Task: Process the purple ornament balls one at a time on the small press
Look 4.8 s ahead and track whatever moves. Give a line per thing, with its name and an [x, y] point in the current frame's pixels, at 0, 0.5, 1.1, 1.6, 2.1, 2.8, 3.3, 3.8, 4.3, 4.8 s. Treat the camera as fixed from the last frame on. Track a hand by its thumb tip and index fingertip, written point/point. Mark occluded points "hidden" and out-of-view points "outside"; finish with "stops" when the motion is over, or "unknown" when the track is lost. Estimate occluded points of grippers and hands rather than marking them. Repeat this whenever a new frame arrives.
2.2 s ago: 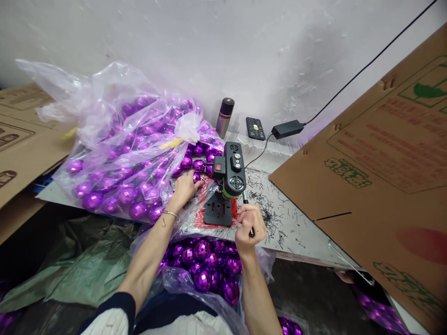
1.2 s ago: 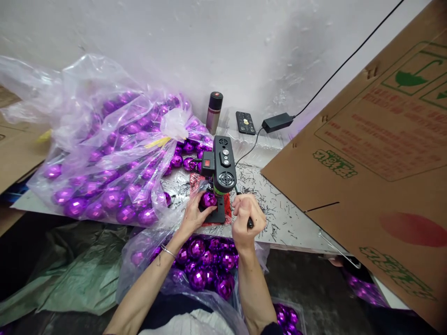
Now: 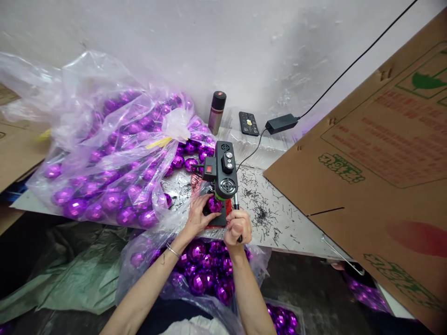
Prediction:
purple faceted ornament ball: [214, 205] [215, 205] [213, 215] hidden hidden hidden hidden hidden hidden hidden
purple faceted ornament ball: [191, 165] [191, 165] [191, 165] [189, 165] [184, 169] [203, 201] [210, 201] [215, 203] stops
black press lever: [238, 228] [237, 227] [249, 220] [243, 224] [243, 224] [249, 221] [248, 221] [248, 222] [239, 227] [238, 228]
left hand: [219, 211]/[213, 196] [219, 211]/[214, 195] [216, 225]/[213, 207] [189, 167]/[188, 165] [189, 163]/[188, 164] [203, 199]/[199, 191] [212, 205]/[205, 193] [220, 210]/[213, 195] stops
right hand: [238, 225]/[227, 229] [237, 226]/[226, 229] [247, 209]/[235, 225] [242, 216]/[231, 230] [240, 216]/[231, 230] [247, 206]/[237, 224] [245, 208]/[235, 224] [245, 210]/[234, 225] [237, 221]/[227, 229] [238, 223]/[226, 230]

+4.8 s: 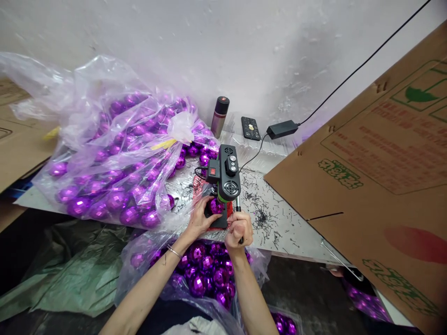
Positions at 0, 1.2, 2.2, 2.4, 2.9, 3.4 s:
purple faceted ornament ball: [217, 207] [211, 215] hidden hidden hidden hidden
black press lever: [240, 230] [253, 220] [253, 215] stops
left hand: [220, 213]/[214, 198] [216, 220]/[208, 203] [180, 272]/[185, 247] unknown
right hand: [240, 225]/[228, 231] [253, 207]/[241, 226] [210, 268]/[209, 246] [207, 247]/[206, 233] unknown

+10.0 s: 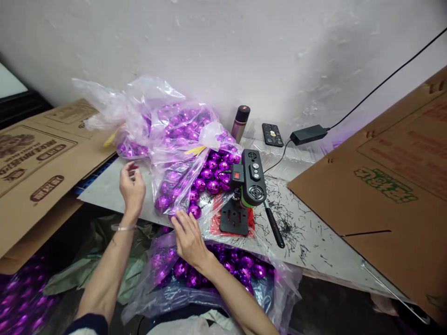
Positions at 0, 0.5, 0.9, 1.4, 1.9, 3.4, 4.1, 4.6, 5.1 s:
purple faceted ornament ball: hidden [190, 193] [188, 191] [226, 231] [226, 207] [237, 212] [238, 211] [234, 220] hidden
black press lever: [275, 228] [275, 228] [275, 228] [275, 228] [275, 228] [265, 236] [262, 236] [277, 230] [271, 234]
left hand: [144, 169]/[143, 164] [195, 197]/[192, 187] [193, 193]/[192, 182] [225, 235]/[223, 219] [229, 209]/[221, 199] [241, 219]/[235, 203] [242, 219]/[235, 203] [238, 231]/[232, 211] [206, 209]/[199, 196]
right hand: [181, 235]/[170, 217] [184, 239]/[179, 224] [202, 247]/[200, 228] [223, 242]/[231, 224] [241, 252]/[235, 242] [262, 233]/[253, 238] [260, 235]/[250, 237] [275, 216]/[264, 231] [267, 223]/[258, 236]

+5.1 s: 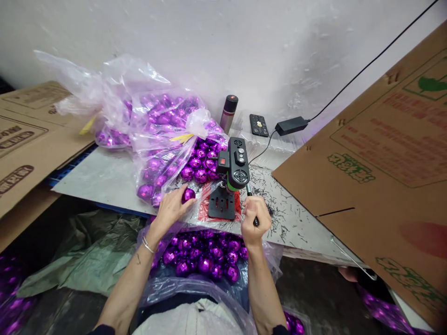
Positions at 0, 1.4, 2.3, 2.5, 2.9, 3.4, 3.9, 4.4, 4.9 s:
purple faceted ornament ball: [187, 195] [222, 200] [224, 199] [225, 199] [225, 199] hidden hidden hidden hidden
purple faceted ornament ball: [201, 175] [201, 175] [201, 175] [201, 175] [201, 175] [200, 175] [199, 186] [217, 195] [224, 198]
left hand: [195, 197]/[188, 186] [227, 207]/[222, 192] [227, 206]/[223, 192] [227, 206]/[223, 192] [228, 211]/[223, 196] [205, 172]/[199, 168] [199, 180]/[198, 179] [221, 197]/[214, 188] [230, 206]/[222, 190]
right hand: [251, 203]/[242, 216] [257, 195]/[246, 209] [248, 215]/[237, 219] [247, 216]/[236, 220] [256, 200]/[246, 213] [253, 201]/[243, 215] [255, 198]/[246, 213] [257, 193]/[249, 211] [253, 200]/[245, 213]

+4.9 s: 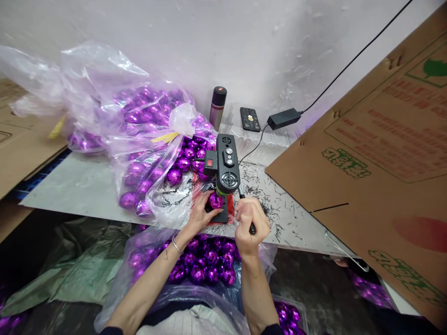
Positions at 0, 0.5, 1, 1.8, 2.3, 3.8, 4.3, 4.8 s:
purple faceted ornament ball: [174, 176] [174, 176] [174, 176] [174, 176] [201, 199] [216, 201] [216, 201] [210, 221]
black press lever: [249, 220] [239, 224] [238, 224] [244, 222] [249, 218] [239, 223] [233, 223] [246, 220]
left hand: [222, 208]/[214, 191] [221, 208]/[214, 192] [221, 207]/[215, 191] [183, 175]/[174, 169] [202, 200]/[199, 191] [220, 208]/[214, 192] [220, 207]/[215, 192] [204, 205]/[199, 188]
right hand: [243, 207]/[235, 222] [239, 221]/[228, 227] [240, 218]/[230, 227] [242, 211]/[232, 226] [245, 204]/[236, 222] [237, 222]/[227, 226] [236, 221]/[226, 228] [247, 207]/[234, 221]

